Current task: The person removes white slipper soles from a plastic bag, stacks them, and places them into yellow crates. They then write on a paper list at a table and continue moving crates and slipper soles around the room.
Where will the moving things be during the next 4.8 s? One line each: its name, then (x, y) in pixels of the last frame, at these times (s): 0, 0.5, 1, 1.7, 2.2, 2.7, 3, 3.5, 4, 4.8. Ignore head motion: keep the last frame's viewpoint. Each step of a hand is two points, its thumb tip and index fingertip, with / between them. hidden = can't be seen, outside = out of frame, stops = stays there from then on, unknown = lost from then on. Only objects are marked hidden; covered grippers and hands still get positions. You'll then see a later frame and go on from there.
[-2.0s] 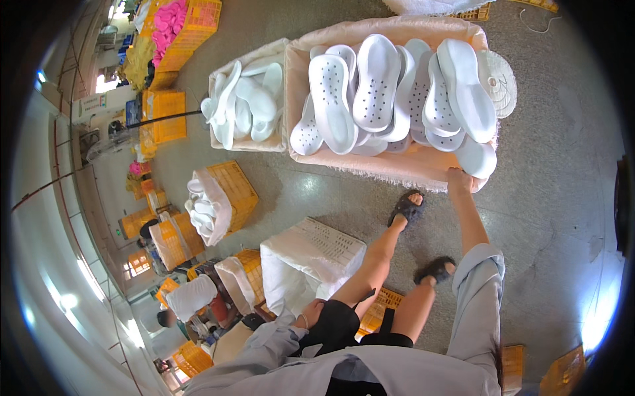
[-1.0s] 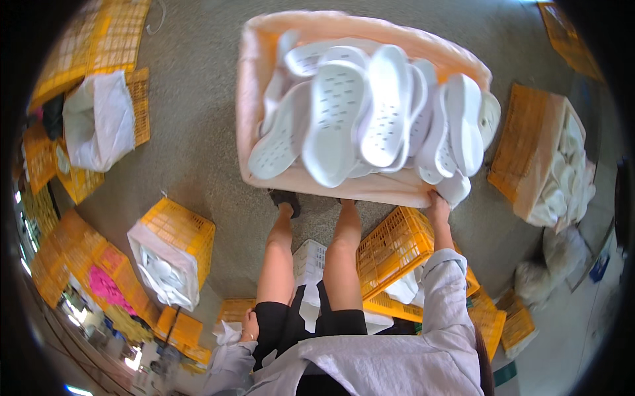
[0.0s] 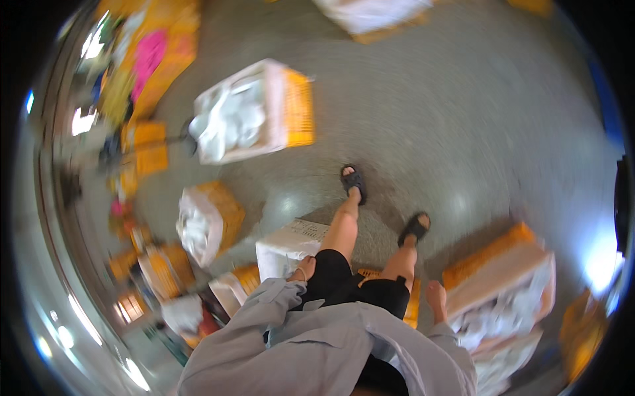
cloth-lined yellow crate of white soles: (248, 114) (248, 114) (271, 97) (289, 98) (499, 230) stops
cloth-lined yellow crate of white soles: (206, 223) (206, 223) (206, 223) (206, 223) (206, 223) (206, 223) (206, 223) (206, 223) (206, 195) (210, 190)
left hand: (314, 259)/(312, 260) (285, 192)/(290, 193) (287, 120)/(292, 131) (343, 100)/(351, 106) (511, 107)/(519, 117) (425, 19)/(423, 20) (315, 58)/(317, 60) (269, 104)/(278, 102) (209, 87)/(213, 85) (186, 68)/(190, 68)
right hand: (426, 284)/(425, 282) (333, 104)/(334, 102) (272, 43)/(278, 40) (276, 30)/(279, 32) (428, 47)/(435, 49) (366, 3)/(370, 8) (229, 65)/(230, 67) (219, 97)/(223, 94) (195, 175)/(195, 179) (209, 181)/(212, 183)

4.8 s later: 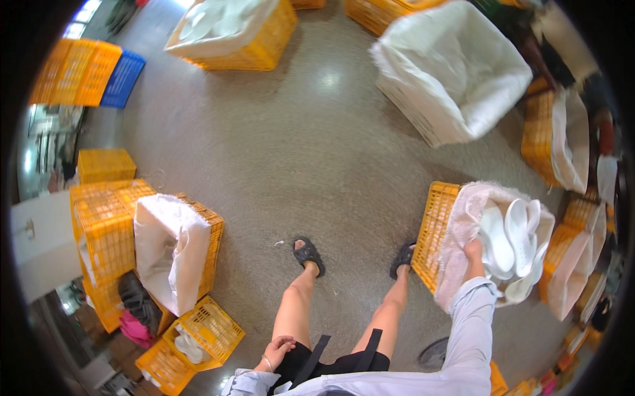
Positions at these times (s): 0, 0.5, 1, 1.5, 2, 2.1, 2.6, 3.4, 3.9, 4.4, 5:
cloth-lined yellow crate of white soles: (486, 246) (343, 163) (213, 52) stops
left hand: (289, 343)/(292, 338) (259, 355)/(261, 352) (235, 300)/(238, 294) (206, 228)/(209, 220) (174, 207)/(177, 202) (163, 199)/(166, 196) (112, 131)/(114, 128) (115, 213)/(120, 215) (105, 131)/(107, 131) (128, 58)/(129, 59) (179, 5)/(180, 7)
right hand: (468, 244)/(468, 241) (230, 140)/(223, 128) (360, 319)/(367, 308) (273, 144)/(280, 134) (139, 165)/(146, 161) (137, 153)/(142, 149) (135, 140)/(141, 136) (94, 171)/(97, 171) (131, 60)/(136, 59) (180, 66)/(184, 67) outside

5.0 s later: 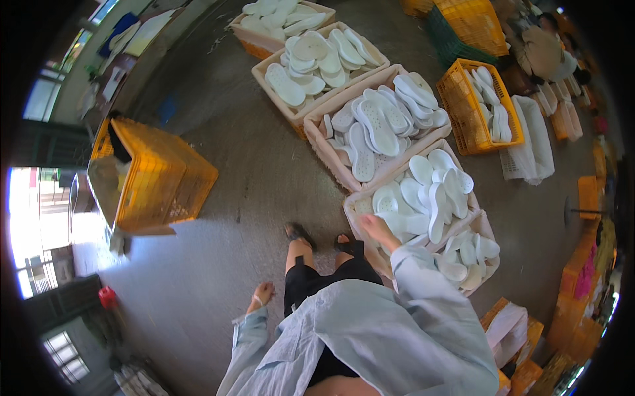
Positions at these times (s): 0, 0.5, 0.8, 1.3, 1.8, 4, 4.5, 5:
round white disc: hidden (420, 80) (420, 80) (402, 91) (382, 103) (337, 30) stops
left hand: (273, 286)/(274, 284) (204, 156)/(206, 156) (231, 134)/(234, 135) (208, 168)/(209, 172) (218, 130)/(220, 136) (224, 19)/(224, 24) (239, 8)/(239, 10) (237, 3)/(237, 5)
right hand: (362, 221)/(362, 221) (372, 159)/(371, 158) (401, 114)/(405, 116) (415, 86)/(422, 91) (370, 104)/(374, 110) (283, 45)/(278, 50) (307, 1)/outside (312, 45)/(315, 50)

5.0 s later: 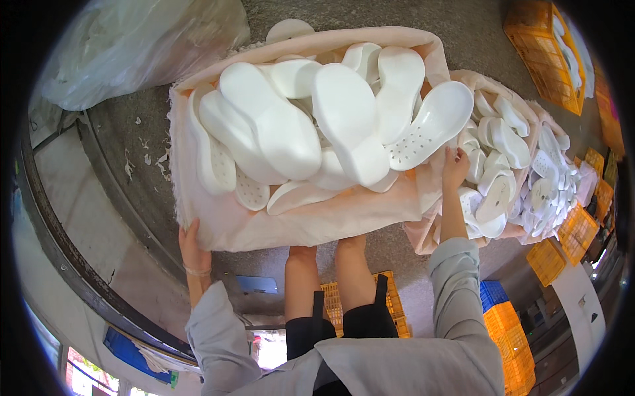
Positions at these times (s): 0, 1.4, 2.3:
cloth liner bag of white soles: (313, 137) hidden (53, 290)
left hand: (197, 219)/(192, 207) outside (119, 280)/(88, 274)

